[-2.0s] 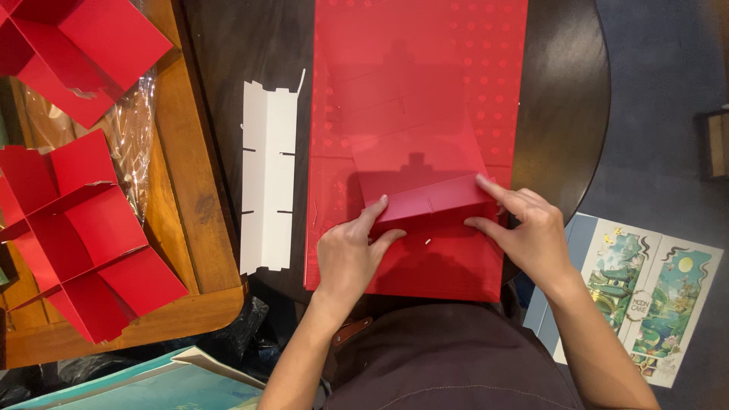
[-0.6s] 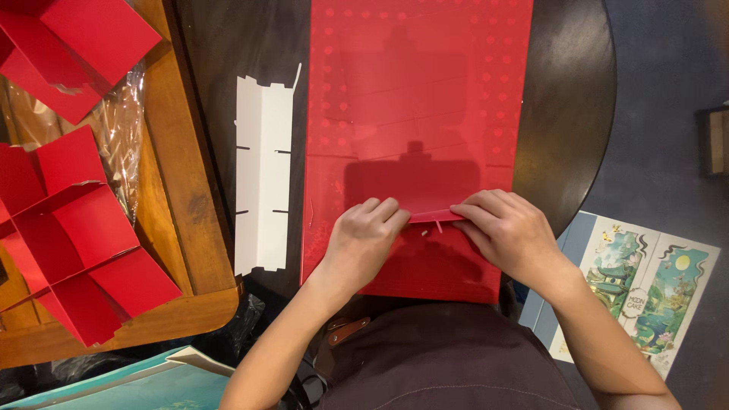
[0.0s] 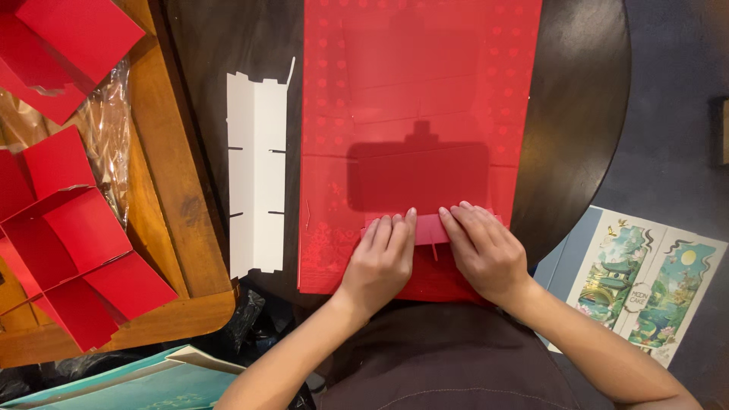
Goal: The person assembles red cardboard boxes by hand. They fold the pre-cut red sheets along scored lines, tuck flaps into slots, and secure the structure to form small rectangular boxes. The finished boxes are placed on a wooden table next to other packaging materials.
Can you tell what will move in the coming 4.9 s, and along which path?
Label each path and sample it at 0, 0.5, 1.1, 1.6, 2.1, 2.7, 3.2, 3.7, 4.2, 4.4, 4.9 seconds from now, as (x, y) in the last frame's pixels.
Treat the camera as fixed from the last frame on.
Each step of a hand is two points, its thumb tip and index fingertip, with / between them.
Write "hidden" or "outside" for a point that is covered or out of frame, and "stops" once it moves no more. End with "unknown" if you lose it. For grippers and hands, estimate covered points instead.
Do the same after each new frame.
red pre-cut cardboard sheet: (424, 205) (420, 195) (420, 196) (423, 187) (426, 186) (427, 190) (427, 189) (422, 189) stops
left hand: (402, 240)/(409, 210) (397, 222)/(402, 212) (427, 220)/(422, 209) (429, 215)/(426, 213) (422, 217)/(421, 209) (421, 219)/(423, 208) (420, 223)/(418, 211) (418, 220)/(415, 210) (419, 216)/(417, 207) stops
right hand: (459, 227)/(445, 209) (450, 217)/(448, 207) (443, 216)/(447, 210) (447, 217)/(444, 208) (445, 216)/(443, 210) (441, 213)/(445, 210) (438, 220)/(436, 210) (435, 219)/(433, 209) (439, 219)/(436, 212) (436, 217)/(430, 208) (432, 216)/(431, 204)

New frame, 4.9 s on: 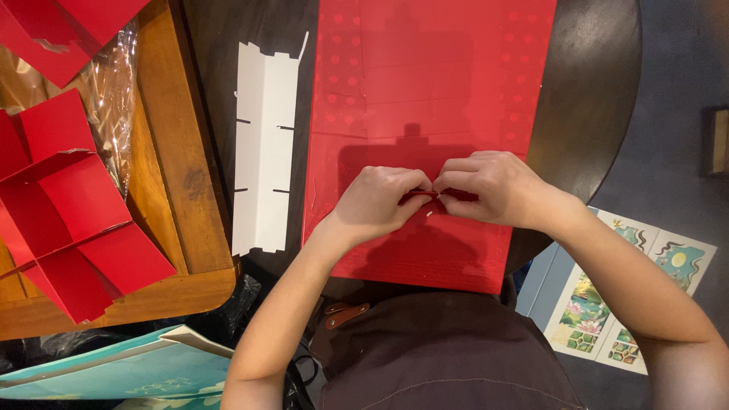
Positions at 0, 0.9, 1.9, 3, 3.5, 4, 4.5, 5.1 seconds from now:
left hand: (428, 197)/(426, 189) (432, 195)/(438, 190) (441, 190)/(432, 175) (429, 193)/(426, 190) (410, 201)/(408, 196) (443, 199)/(431, 199) (434, 199)/(427, 197) (434, 202)/(427, 199)

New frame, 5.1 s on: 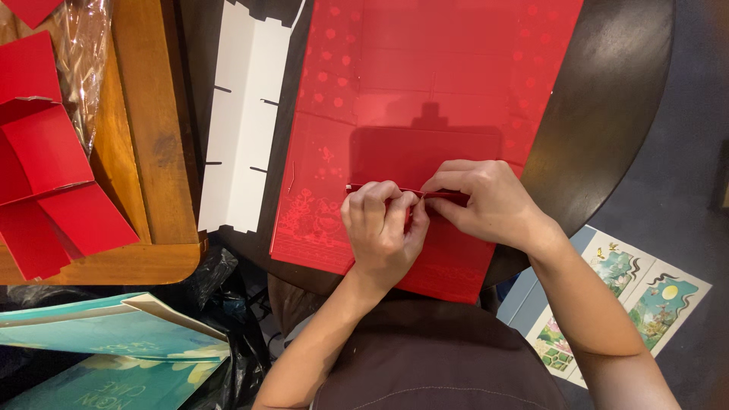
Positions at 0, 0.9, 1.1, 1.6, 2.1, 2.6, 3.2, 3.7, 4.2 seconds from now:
red pre-cut cardboard sheet: (421, 173) (418, 176) (416, 177) (416, 175) (424, 167) (436, 157) (465, 169) (472, 155) (456, 181)
left hand: (419, 201)/(412, 197) (398, 236)/(416, 215) (389, 226)/(406, 204) (374, 245)/(375, 220) (364, 182)/(347, 145) (388, 110)/(365, 64) (435, 160)/(428, 109) (442, 187)/(495, 74) (444, 173)/(459, 120)
right hand: (433, 202)/(428, 191) (434, 208)/(427, 194) (433, 207)/(428, 194) (431, 203)/(428, 191) (431, 227)/(430, 200) (497, 147)/(558, 87) (541, 159)/(594, 119) (496, 187)/(512, 132) (488, 171)/(501, 139)

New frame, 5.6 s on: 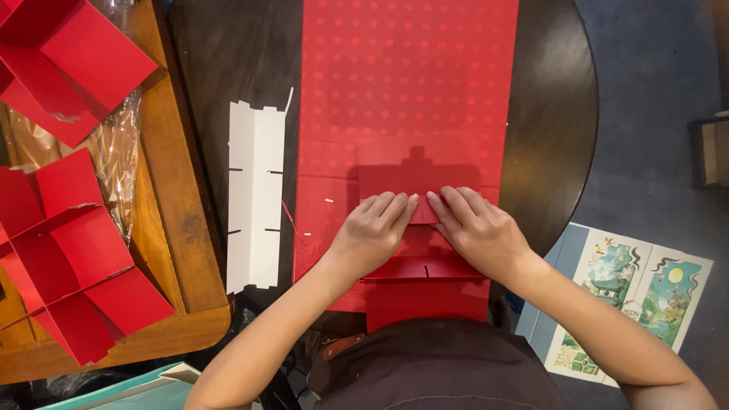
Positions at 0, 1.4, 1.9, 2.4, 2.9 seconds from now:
left hand: (398, 217)/(410, 194) (420, 189)/(415, 183) (425, 185)/(423, 181) (415, 191)/(419, 181) (417, 188)/(430, 163)
right hand: (445, 224)/(435, 193) (443, 195)/(445, 181) (444, 192)/(445, 181) (440, 194)/(443, 185) (436, 191)/(436, 180)

